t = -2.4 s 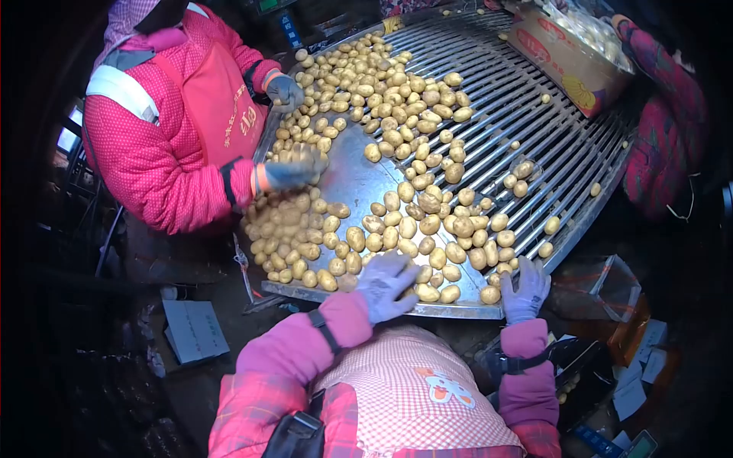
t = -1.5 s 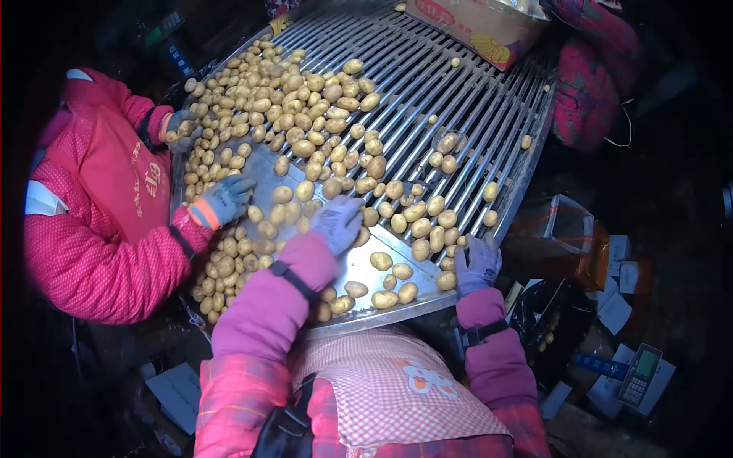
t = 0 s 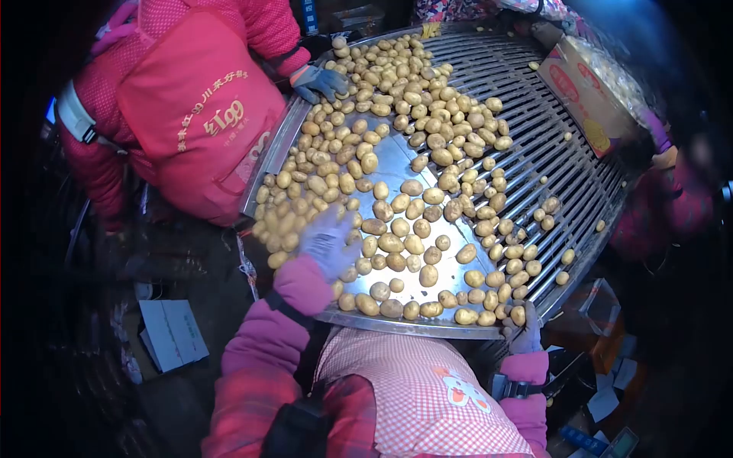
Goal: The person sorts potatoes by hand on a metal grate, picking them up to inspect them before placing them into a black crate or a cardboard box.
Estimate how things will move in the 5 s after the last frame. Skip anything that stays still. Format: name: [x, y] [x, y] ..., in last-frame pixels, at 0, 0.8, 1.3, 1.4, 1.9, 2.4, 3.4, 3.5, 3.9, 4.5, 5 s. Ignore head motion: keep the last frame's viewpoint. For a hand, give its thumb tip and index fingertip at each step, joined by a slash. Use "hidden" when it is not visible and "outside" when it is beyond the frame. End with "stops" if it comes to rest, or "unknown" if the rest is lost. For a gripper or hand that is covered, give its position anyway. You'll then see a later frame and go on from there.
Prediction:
round yellow potato: [518, 315] [518, 318] [518, 334] [515, 336] [564, 345] hidden hidden hidden hidden hidden hidden
oval yellow potato: hidden hidden [438, 258] [469, 271] [574, 326] hidden hidden hidden hidden hidden hidden
left hand: [359, 244]/[354, 210] [399, 236]/[397, 222] [440, 248]/[442, 250] [465, 253]/[474, 258] [479, 321]/[483, 295] [501, 329]/[509, 304] [375, 325]/[370, 308] [379, 325]/[375, 309] [384, 335]/[385, 319] [393, 337]/[393, 325] [390, 296]/[399, 265]
right hand: [532, 304]/[519, 303] [531, 310]/[516, 304] [522, 321]/[514, 313] [512, 327]/[507, 316] [580, 333]/[569, 324] [569, 373]/[565, 365] [516, 273]/[519, 262] [508, 297]/[517, 284] [461, 320]/[476, 285] [443, 276]/[444, 270] [430, 304]/[428, 293]

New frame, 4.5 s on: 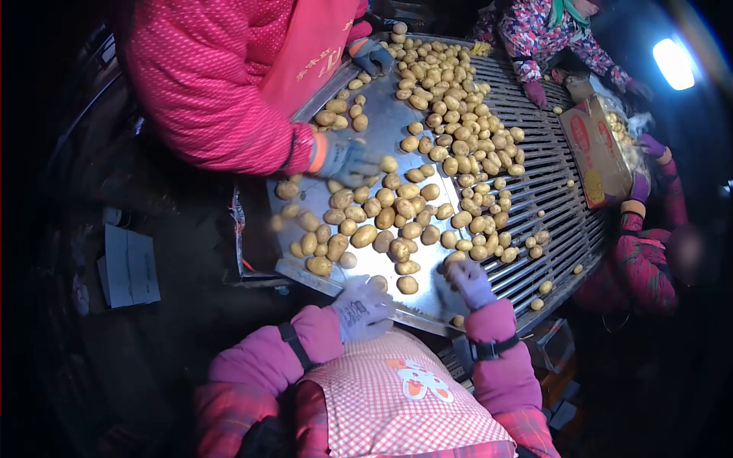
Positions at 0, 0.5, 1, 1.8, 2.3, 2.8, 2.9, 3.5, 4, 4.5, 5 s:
blemished greenish potato: [407, 267] [407, 267] [437, 266] [541, 361] [582, 350] hidden hidden hidden hidden hidden hidden
left hand: [384, 319]/[386, 307] [386, 278]/[402, 251] [424, 263]/[427, 240] [431, 304]/[434, 278] [443, 307]/[443, 286] [408, 283]/[408, 256] [380, 282]/[375, 252] [348, 256]/[334, 227] [340, 252]/[336, 237] [347, 252]/[342, 231] [344, 250]/[339, 231]
right hand: [443, 271]/[442, 266] [422, 295]/[420, 286] [424, 284]/[441, 255] [540, 360]/[532, 359] [569, 351]/[566, 348] [509, 267]/[509, 261] [495, 255]/[495, 251] [396, 223]/[407, 195] [390, 195]/[395, 165] [491, 224]/[494, 222] [541, 273]/[548, 266]

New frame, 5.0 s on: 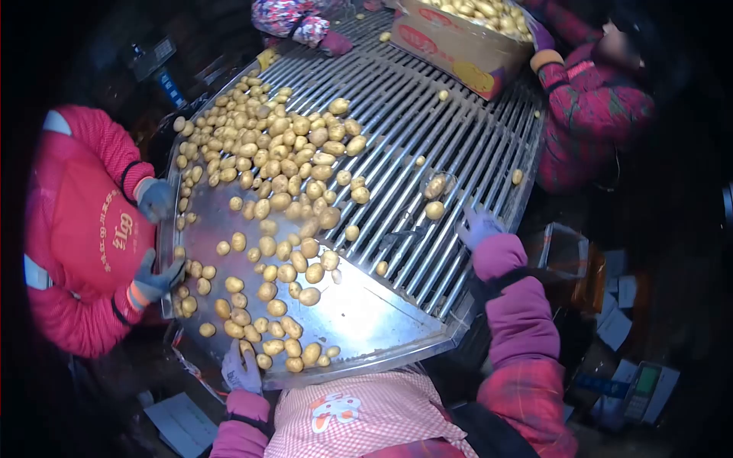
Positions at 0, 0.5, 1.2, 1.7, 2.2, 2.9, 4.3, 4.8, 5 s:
oval yellow potato: hidden hidden hidden hidden hidden hidden [233, 337] [248, 337] [247, 338]
left hand: [246, 353]/[235, 340] [246, 355]/[234, 343] [245, 358]/[229, 345] [249, 354]/[229, 341] [247, 349]/[221, 337] [239, 351]/[219, 337] [218, 325]/[240, 325] [232, 331]/[254, 327] [233, 333]/[252, 328]
right hand: [455, 231]/[462, 214] [443, 287]/[452, 266] [325, 357]/[339, 326] [402, 225]/[418, 206] [386, 210]/[390, 197] [286, 308]/[279, 284] [324, 244]/[336, 212] [276, 225]/[267, 219] [269, 241]/[245, 233]

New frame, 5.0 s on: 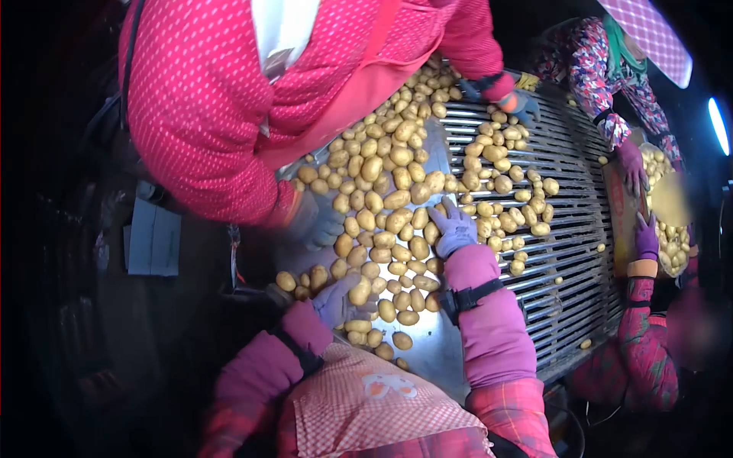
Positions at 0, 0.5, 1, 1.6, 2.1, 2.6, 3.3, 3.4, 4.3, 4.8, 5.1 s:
oval yellow potato: [360, 291] [363, 294] [354, 296] [345, 298] [345, 290] hidden hidden hidden hidden hidden hidden
large oblong potato: hidden [456, 264] [425, 315] [388, 272] stops
brownish potato: hidden hidden hidden hidden [433, 255] [407, 309] [416, 308] [415, 313] [462, 388] [477, 455] hidden
pale oval potato: hidden hidden hidden hidden hidden [411, 284] [437, 291] [435, 296] [475, 377] [486, 457] hidden
long yellow potato: hidden hidden hidden hidden hidden hidden hidden hidden [459, 376] [485, 448] hidden
left hand: [353, 278]/[368, 285] [360, 283]/[379, 281] [358, 284]/[371, 276] [358, 305]/[369, 281] [353, 285]/[365, 270] [348, 245]/[345, 227] [338, 226]/[335, 220] [340, 232]/[345, 228] [426, 358]/[440, 338] [415, 362]/[430, 346] [417, 367]/[429, 351]
right hand: [441, 236]/[429, 209] [466, 278]/[460, 249] [443, 320]/[434, 301] [408, 269]/[415, 250] [427, 262]/[426, 245] [412, 291]/[398, 281] [451, 297]/[422, 282] [449, 300]/[420, 285] [480, 382]/[462, 377] outside/[486, 451] [486, 441]/[487, 441]

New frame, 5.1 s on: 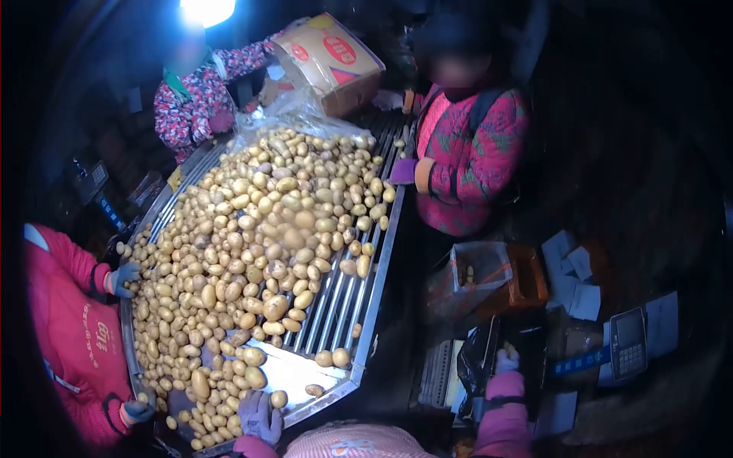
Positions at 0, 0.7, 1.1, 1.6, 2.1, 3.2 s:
left hand: [278, 414]/[266, 396] [214, 438]/[198, 425] [203, 441]/[183, 426] [202, 440]/[182, 425] [200, 439]/[181, 423] [203, 435]/[187, 419]
right hand: [498, 351]/[502, 347] [334, 360]/[344, 351] [328, 359]/[342, 351] [321, 360]/[337, 354] [320, 362]/[336, 357] [242, 400]/[229, 382]

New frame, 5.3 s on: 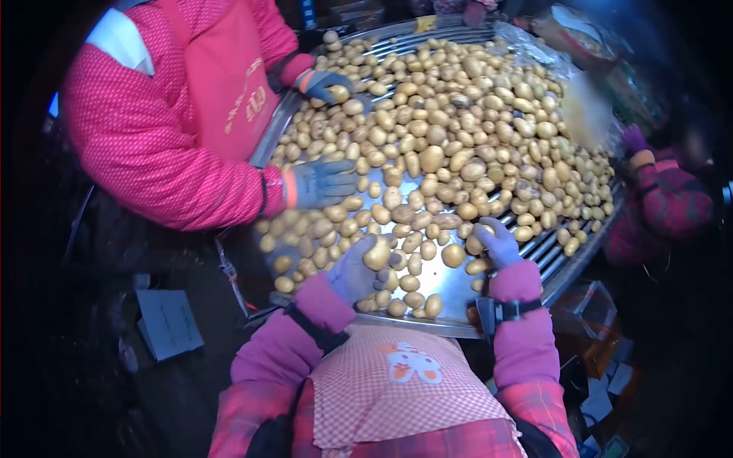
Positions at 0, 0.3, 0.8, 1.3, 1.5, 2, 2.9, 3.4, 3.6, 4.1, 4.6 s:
smooth yellow potato: [377, 253] [379, 247] [389, 260] [395, 273] [400, 278] [401, 286] [433, 301] [540, 350] [509, 373] [566, 345] [593, 366]
large spotted potato: [479, 239] [430, 246] [435, 268] [451, 269] [444, 268] [436, 272] [429, 327] [528, 363] [498, 381] [551, 357] [541, 350]
left hand: [367, 239]/[390, 241] [364, 229]/[402, 235] [374, 235]/[407, 237] [415, 292]/[410, 263] [389, 264]/[411, 255] [397, 282]/[408, 258] [383, 284]/[402, 274] [467, 326]/[478, 308] [466, 320]/[472, 298] [558, 346]/[551, 344] [548, 329]/[547, 343]
right hand: [477, 226]/[480, 221] [454, 249]/[437, 222] [431, 269]/[433, 250] [426, 279]/[453, 247] [426, 276]/[450, 247] [425, 279]/[443, 249] [447, 299]/[426, 282] [550, 352]/[539, 342] [490, 379]/[506, 372] [563, 348]/[566, 337] [599, 369]/[595, 353]

